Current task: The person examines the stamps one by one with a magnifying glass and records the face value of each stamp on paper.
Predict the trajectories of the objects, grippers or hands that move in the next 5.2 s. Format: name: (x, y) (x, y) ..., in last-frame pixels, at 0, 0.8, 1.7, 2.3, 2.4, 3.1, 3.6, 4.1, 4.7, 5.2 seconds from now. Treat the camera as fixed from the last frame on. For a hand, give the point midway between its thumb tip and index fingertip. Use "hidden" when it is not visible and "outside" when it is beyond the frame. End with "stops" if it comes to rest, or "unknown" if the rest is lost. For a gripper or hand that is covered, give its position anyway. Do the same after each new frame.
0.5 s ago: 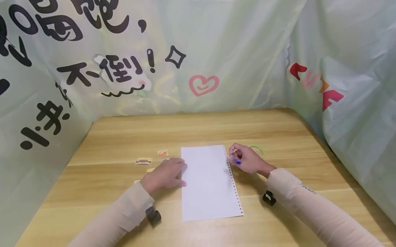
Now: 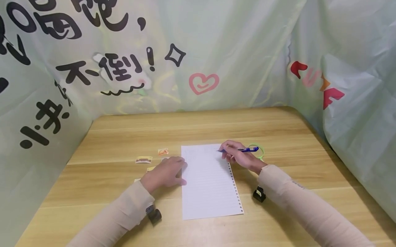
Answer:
blue ballpoint pen: (239, 150) (219, 150) (216, 151) (216, 152) (217, 152) (219, 151) (221, 149) (222, 151) (224, 151) (233, 152)
right hand: (225, 149) (210, 153) (207, 157) (208, 156) (208, 156) (211, 156) (213, 154) (214, 155) (217, 155) (225, 152)

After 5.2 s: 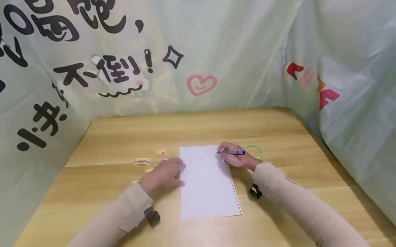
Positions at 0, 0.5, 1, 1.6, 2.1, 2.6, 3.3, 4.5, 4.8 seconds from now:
blue ballpoint pen: (231, 152) (235, 156) (239, 164) (243, 173) stops
left hand: (187, 177) (187, 177) (187, 177) (187, 175) (187, 177) (186, 180) (185, 180) (162, 161) (162, 160)

